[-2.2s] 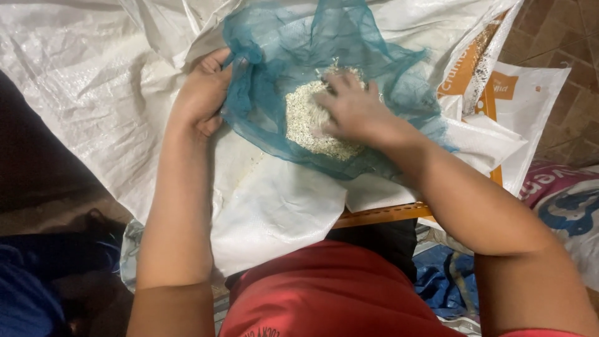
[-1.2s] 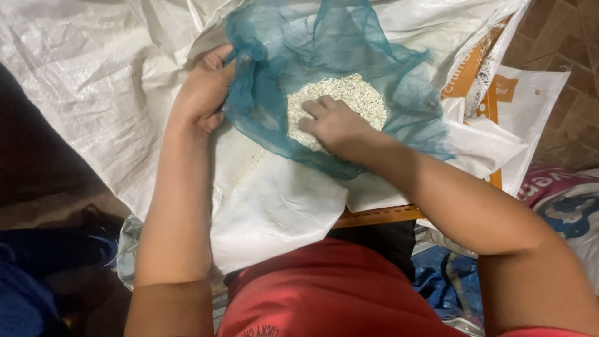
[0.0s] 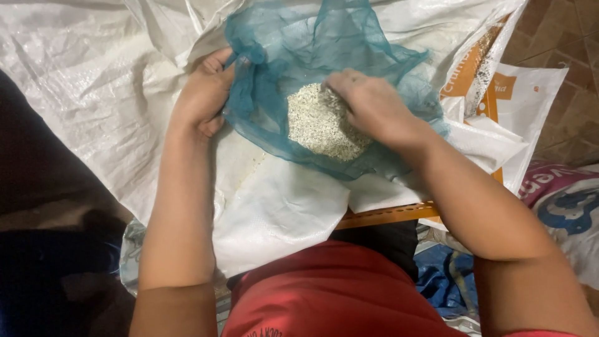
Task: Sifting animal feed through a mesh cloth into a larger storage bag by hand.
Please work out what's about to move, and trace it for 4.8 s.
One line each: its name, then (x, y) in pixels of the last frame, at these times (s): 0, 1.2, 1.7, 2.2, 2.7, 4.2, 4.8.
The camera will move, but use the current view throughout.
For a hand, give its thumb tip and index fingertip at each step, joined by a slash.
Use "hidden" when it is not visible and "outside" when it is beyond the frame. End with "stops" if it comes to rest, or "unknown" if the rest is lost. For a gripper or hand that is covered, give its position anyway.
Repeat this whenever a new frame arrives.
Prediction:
teal mesh cloth: (328, 89) (324, 88) (324, 88) (315, 89) stops
right hand: (349, 97)/(327, 94) (335, 90)/(336, 87) (356, 127)/(321, 111) (354, 97)/(341, 89) (323, 96)/(307, 72) (329, 107)/(316, 85) (340, 120)/(310, 99)

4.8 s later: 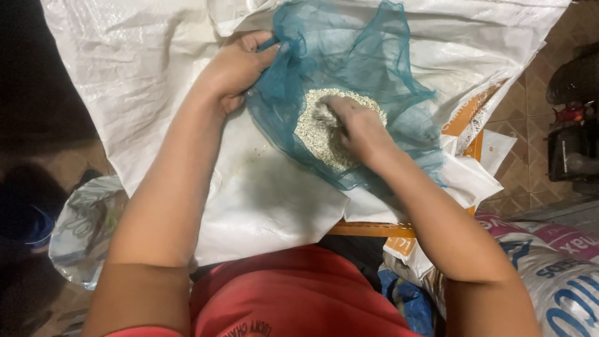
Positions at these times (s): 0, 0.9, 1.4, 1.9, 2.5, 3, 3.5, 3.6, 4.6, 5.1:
right hand: (345, 131)/(323, 104) (340, 131)/(318, 118) (333, 133)/(322, 101) (348, 130)/(324, 109) (338, 148)/(331, 103) (360, 116)/(340, 96) (342, 102)/(339, 89) (327, 123)/(324, 95) (328, 130)/(327, 99) (358, 116)/(338, 104)

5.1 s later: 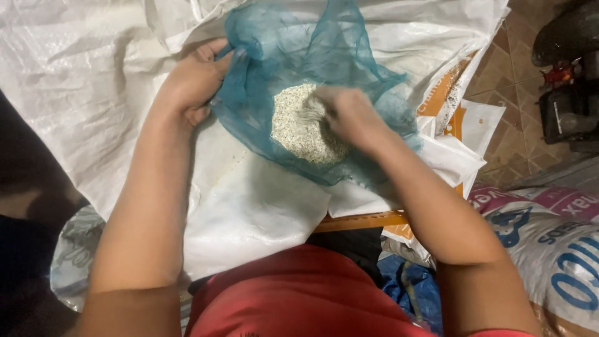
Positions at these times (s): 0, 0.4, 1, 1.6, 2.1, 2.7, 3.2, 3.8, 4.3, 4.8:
right hand: (333, 110)/(312, 101) (305, 110)/(306, 78) (307, 125)/(298, 86) (302, 156)/(275, 128) (309, 118)/(293, 102) (306, 148)/(281, 116) (301, 122)/(304, 111) (303, 128)/(287, 121) (290, 123)/(304, 113) (313, 131)/(298, 126)

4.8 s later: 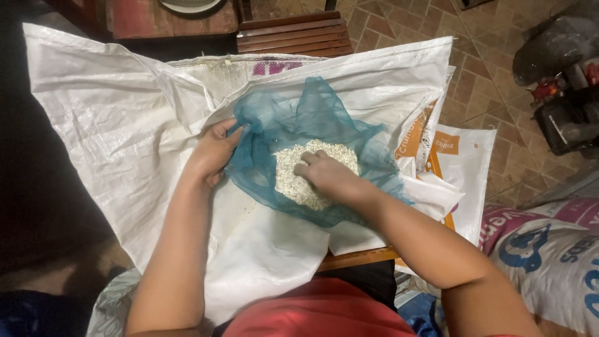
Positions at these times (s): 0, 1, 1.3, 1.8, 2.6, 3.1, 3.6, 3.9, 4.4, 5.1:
teal mesh cloth: (313, 152) (311, 152) (308, 152) (308, 151) (309, 149) (302, 150) (316, 157) (312, 149) (300, 153) (295, 143)
pile of pale feed grains: (315, 173) (313, 174) (310, 177) (314, 173) (302, 174) (309, 174) (304, 168) (298, 161) (302, 166) (300, 161)
left hand: (252, 126)/(256, 121) (252, 126)/(255, 121) (253, 126)/(255, 120) (250, 129)/(253, 123) (249, 127)/(257, 125) (252, 131)/(261, 132) (243, 140)/(251, 149) (244, 141)/(253, 145) (240, 142)/(251, 143) (234, 143)/(242, 143)
right hand: (311, 178)/(299, 175) (314, 175)/(298, 168) (300, 164)/(296, 152) (321, 186)/(306, 166) (301, 178)/(301, 169) (378, 175)/(380, 173) (388, 124)/(383, 135) (398, 115)/(394, 124) (382, 212)/(349, 179) (379, 154)/(374, 146)

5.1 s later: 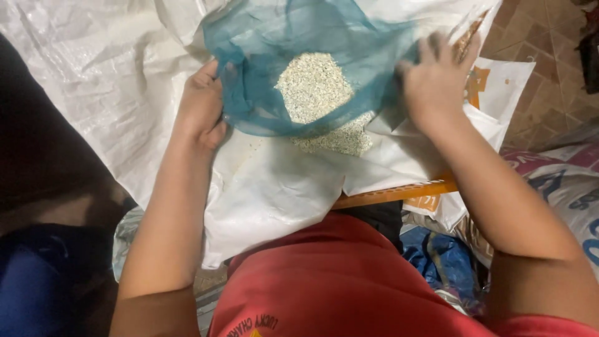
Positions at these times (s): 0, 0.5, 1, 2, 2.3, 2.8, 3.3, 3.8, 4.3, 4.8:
teal mesh cloth: (309, 64) (324, 74) (315, 80) (325, 91) (321, 86) (316, 88) (318, 84) (314, 88) (313, 90) (333, 73)
pile of pale feed grains: (314, 87) (313, 78) (326, 82) (322, 94) (327, 85) (328, 88) (328, 83) (326, 88) (323, 92) (338, 65)
left hand: (235, 60)/(245, 60) (239, 66)/(248, 68) (250, 70)/(260, 73) (257, 73)/(266, 78) (257, 73)/(266, 78) (258, 74)/(266, 79) (260, 69)/(268, 76) (262, 69)/(270, 75) (255, 63)/(261, 72) (219, 35)/(227, 44)
right hand: (405, 81)/(401, 72) (428, 77)/(404, 68) (417, 90)/(394, 87) (422, 106)/(400, 89) (421, 96)/(392, 89) (405, 96)/(389, 91) (414, 88)/(387, 98) (417, 109)/(393, 90) (419, 101)/(422, 100) (493, 62)/(490, 67)

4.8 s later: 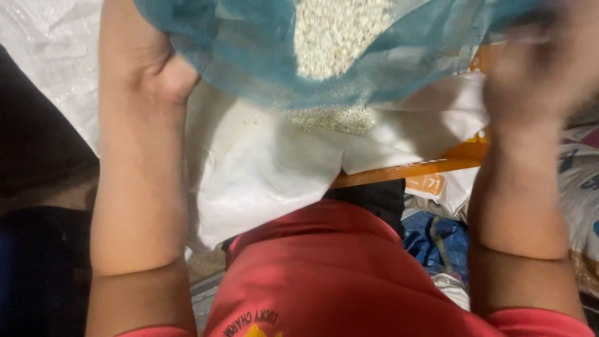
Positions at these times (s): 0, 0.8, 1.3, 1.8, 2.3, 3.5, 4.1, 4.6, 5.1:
teal mesh cloth: (332, 42) (323, 47) (308, 66) (317, 68) (306, 62) (312, 63) (316, 66) (307, 62) (310, 65)
pile of pale feed grains: (337, 33) (328, 40) (319, 73) (318, 75) (318, 77) (319, 79) (322, 82) (315, 82) (316, 86)
left hand: (209, 2)/(217, 13) (236, 12)/(243, 24) (250, 16)/(256, 29) (257, 19)/(266, 26) (236, 8)/(251, 11) (242, 18)/(230, 39) (238, 22)/(241, 34) (227, 15)/(232, 5) (228, 17)/(238, 13)
right hand: (507, 24)/(504, 29) (474, 57)/(457, 35) (406, 147)/(417, 131) (306, 80)/(296, 66) (320, 91)/(298, 87) (329, 59)/(306, 51) (288, 90)/(292, 73) (329, 91)/(300, 89) (312, 85)/(296, 55)

